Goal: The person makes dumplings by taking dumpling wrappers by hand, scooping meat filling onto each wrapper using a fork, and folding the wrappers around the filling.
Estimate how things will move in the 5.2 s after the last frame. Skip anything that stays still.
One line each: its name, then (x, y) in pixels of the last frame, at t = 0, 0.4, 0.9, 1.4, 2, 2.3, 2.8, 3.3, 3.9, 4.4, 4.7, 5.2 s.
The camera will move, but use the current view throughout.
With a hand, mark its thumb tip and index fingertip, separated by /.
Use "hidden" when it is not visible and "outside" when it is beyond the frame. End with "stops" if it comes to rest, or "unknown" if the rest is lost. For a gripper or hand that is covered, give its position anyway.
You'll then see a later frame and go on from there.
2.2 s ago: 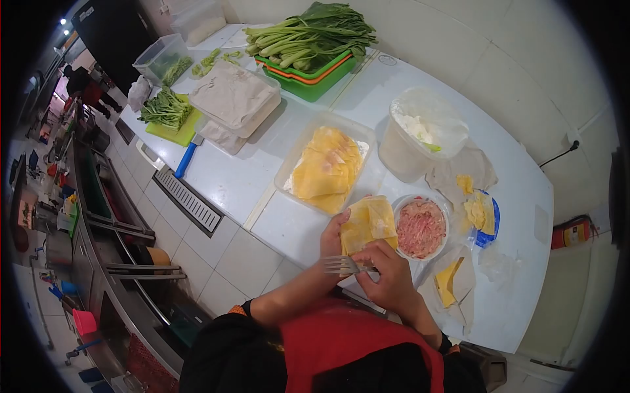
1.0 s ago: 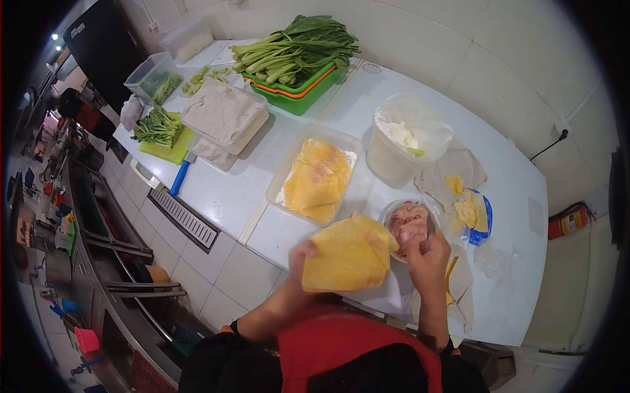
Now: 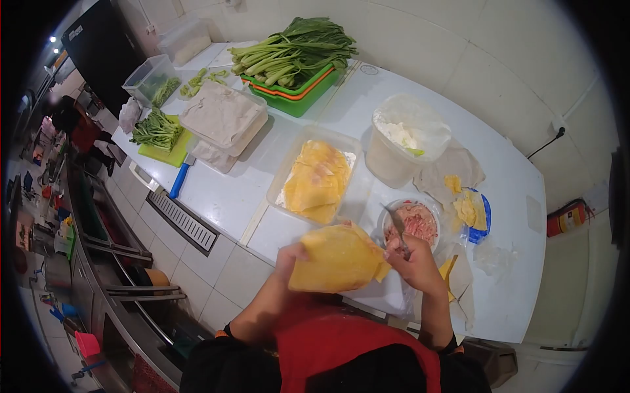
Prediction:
metal fork: (400, 230) (434, 212) (416, 213) (393, 223) (361, 218) (295, 168) (302, 167) (425, 230) (416, 238) (412, 244) (409, 249) (416, 245)
stack of yellow dumpling wrappers: (333, 261) (311, 252) (347, 267) (337, 272) (314, 270) (252, 254) (245, 248) (301, 242) (316, 241) (318, 242) (320, 244) (329, 246)
yellow dumpling wrapper: (362, 252) (406, 247) (369, 259) (365, 262) (343, 252) (302, 196) (302, 191) (312, 188) (312, 188) (312, 188) hidden hidden
yellow dumpling wrapper: hidden hidden hidden hidden hidden (253, 251) (246, 245) (302, 239) (318, 238) (320, 239) (322, 241) (330, 243)
left hand: (305, 254)/(335, 234) (285, 248)/(326, 219) (317, 251)/(357, 238) (315, 266)/(347, 258) (286, 262)/(312, 251) (221, 260)/(253, 222) (215, 259)/(238, 223) (268, 239)/(298, 221) (284, 238)/(314, 222) (286, 239)/(317, 224) (288, 240)/(320, 223) (298, 242)/(330, 226)
right hand: (388, 256)/(390, 256) (415, 244)/(419, 247) (401, 242)/(405, 242) (387, 254)/(388, 249) (359, 243)/(363, 242) (308, 192)/(315, 189) (318, 184)/(323, 177) (441, 247)/(434, 235) (427, 254)/(419, 243) (422, 255)/(415, 246) (426, 259)/(417, 248) (435, 255)/(426, 248)

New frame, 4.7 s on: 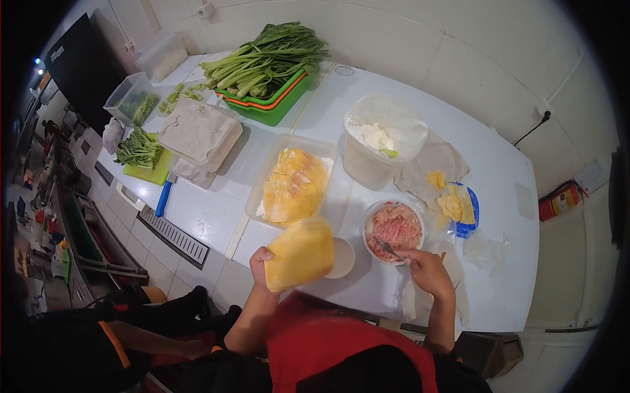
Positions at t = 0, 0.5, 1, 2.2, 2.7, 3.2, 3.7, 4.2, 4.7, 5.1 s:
metal fork: (392, 252) (399, 247) (394, 245) (377, 257) (404, 239) (390, 246) (406, 234) (420, 239) (381, 263) (374, 265)
stack of yellow dumpling wrappers: (299, 254) (308, 256) (304, 256) (317, 267) (299, 258) (293, 256) (294, 256) (301, 256) (323, 275) (319, 274)
yellow dumpling wrapper: (300, 252) (309, 253) (305, 253) (319, 264) (301, 256) (296, 254) (295, 254) (303, 254) (325, 274) (320, 272)
left hand: (267, 253)/(298, 234) (276, 254)/(308, 236) (272, 254)/(304, 235) (283, 260)/(320, 243) (262, 254)/(302, 228) (261, 252)/(294, 223) (261, 251)/(292, 231) (267, 250)/(301, 232) (291, 260)/(344, 236) (284, 264)/(336, 239)
right hand: (410, 261)/(400, 250) (419, 256)/(409, 250) (415, 250)/(411, 246) (401, 261)/(394, 254) (428, 253)/(422, 244) (409, 254)/(404, 248) (409, 242)/(405, 235) (432, 257)/(427, 250) (407, 270)/(401, 263) (406, 272)/(399, 265)

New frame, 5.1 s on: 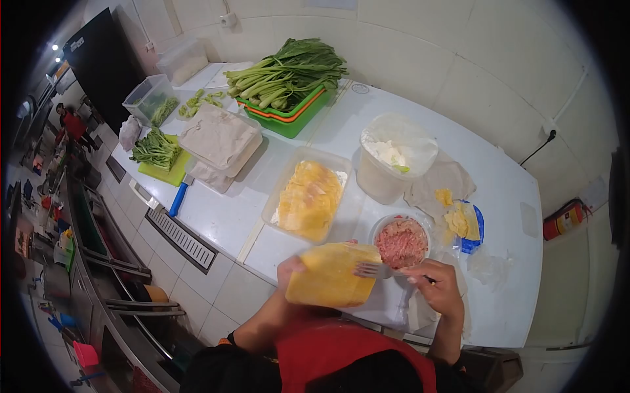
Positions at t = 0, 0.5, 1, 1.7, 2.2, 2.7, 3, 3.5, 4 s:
metal fork: (384, 271) (422, 258) (341, 268) (327, 244) (302, 231) (279, 190) (283, 194) (408, 230) (405, 257)
stack of yellow dumpling wrappers: (333, 276) (323, 272) (317, 269) (312, 268) (298, 270) (244, 264) (240, 265) (280, 260) (305, 264)
yellow dumpling wrapper: (336, 273) (327, 269) (323, 256) (313, 254) (299, 255) (298, 218) (294, 213) (304, 211) (304, 211)
yellow dumpling wrapper: hidden hidden hidden hidden hidden (244, 260) (239, 262) (281, 257) (307, 262)
left hand: (302, 265)/(350, 245) (290, 261)/(336, 239) (294, 260)/(325, 238) (294, 264)/(326, 236) (282, 265)/(305, 247) (219, 266)/(238, 234) (215, 276)/(231, 249) (248, 257)/(281, 234) (276, 257)/(311, 241)
right hand: (414, 278)/(407, 271) (417, 268)/(415, 259) (352, 266)/(354, 265) (334, 263)/(341, 255) (313, 263)/(317, 256) (299, 212)/(303, 202) (303, 208)/(310, 201) (421, 246)/(414, 244) (418, 274)/(414, 264)

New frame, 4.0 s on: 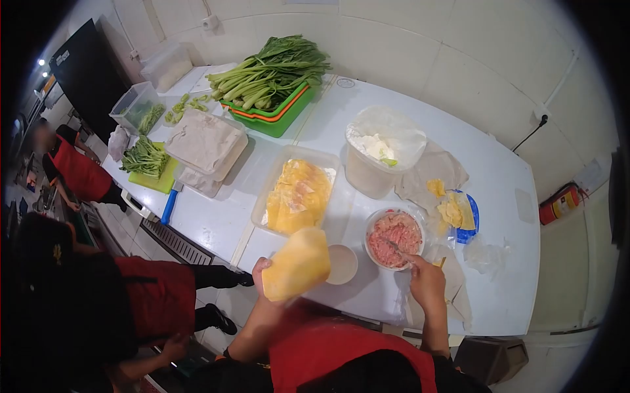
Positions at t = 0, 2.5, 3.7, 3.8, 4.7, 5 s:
metal fork: (399, 252) hidden (377, 228) (370, 215) (360, 222) (355, 225)
stack of yellow dumpling wrappers: (296, 265) hidden (309, 277) (310, 278) (309, 271) (320, 265)
yellow dumpling wrapper: (297, 262) hidden (312, 274) (312, 274) (316, 268) (335, 266)

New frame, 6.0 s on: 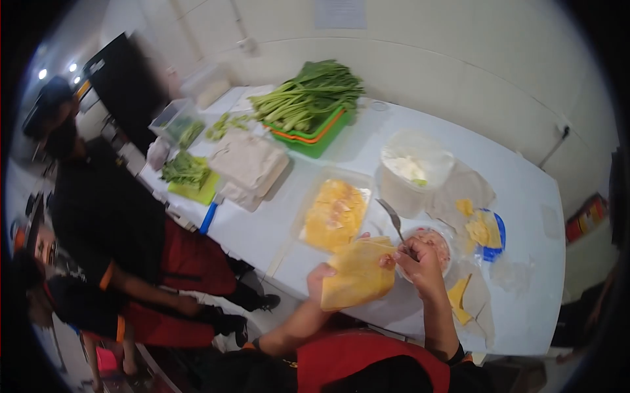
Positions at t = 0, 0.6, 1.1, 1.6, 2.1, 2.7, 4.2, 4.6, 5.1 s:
metal fork: (396, 224) (333, 207) (340, 210) (368, 254) (424, 266) (428, 274) hidden (424, 270) (422, 264)
stack of yellow dumpling wrappers: (358, 275) (301, 287) (291, 287) (324, 258) (384, 266) (383, 269) (396, 269) (337, 253) (337, 257)
yellow dumpling wrapper: (361, 271) (300, 284) (290, 283) (326, 253) (386, 263) (385, 266) (398, 265) (338, 249) (338, 253)
left hand: (331, 266)/(370, 243) (281, 283)/(301, 251) (268, 282)/(290, 245) (302, 251)/(332, 225) (366, 256)/(399, 239) (368, 253)/(398, 236) (373, 260)/(393, 251) (303, 243)/(329, 223) (307, 252)/(331, 233)
right hand: (394, 255)/(398, 258) (343, 239)/(345, 241) (351, 236)/(350, 232) (389, 263)/(388, 260) (441, 281)/(441, 277) (440, 285)/(441, 276) (421, 251)/(424, 230) (439, 290)/(444, 279) (437, 277)/(432, 268)

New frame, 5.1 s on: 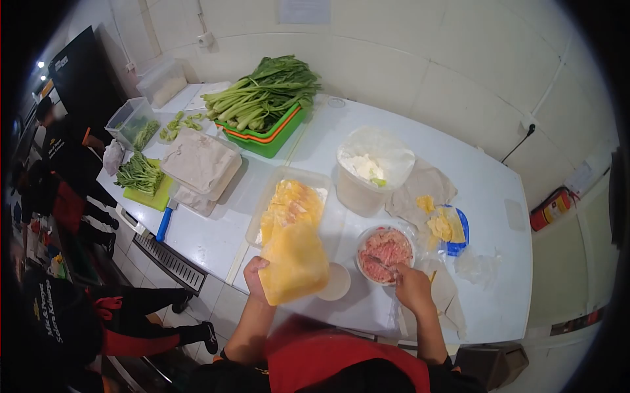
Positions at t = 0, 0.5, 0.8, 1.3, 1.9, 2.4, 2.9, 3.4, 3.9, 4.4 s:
metal fork: (384, 265) (392, 262) (373, 272) (389, 279) (392, 277) (384, 269) (404, 277) hidden hidden hidden
stack of yellow dumpling wrappers: (294, 264) (304, 266) (322, 282) (319, 288) (323, 287) (330, 283) (335, 284) (337, 287) (334, 292) (314, 309)
yellow dumpling wrapper: (295, 260) (305, 263) (324, 279) (322, 285) (326, 284) (333, 279) (338, 281) (340, 281) (339, 283) (317, 291)
left hand: (263, 261)/(287, 239) (278, 267)/(302, 246) (295, 277)/(333, 256) (296, 284)/(338, 264) (300, 277)/(336, 262) (305, 275)/(344, 258) (313, 276)/(346, 248) (321, 283)/(343, 247) (319, 296)/(343, 250) (301, 305)/(324, 263)
right hand: (401, 278)/(395, 269) (406, 279)/(401, 274) (396, 285)/(391, 278) (407, 288)/(402, 282) (412, 285)/(408, 280) (408, 282)/(406, 276) (412, 283)/(411, 280) (371, 275)/(360, 258) (374, 270)/(371, 266) (331, 291)/(335, 280)

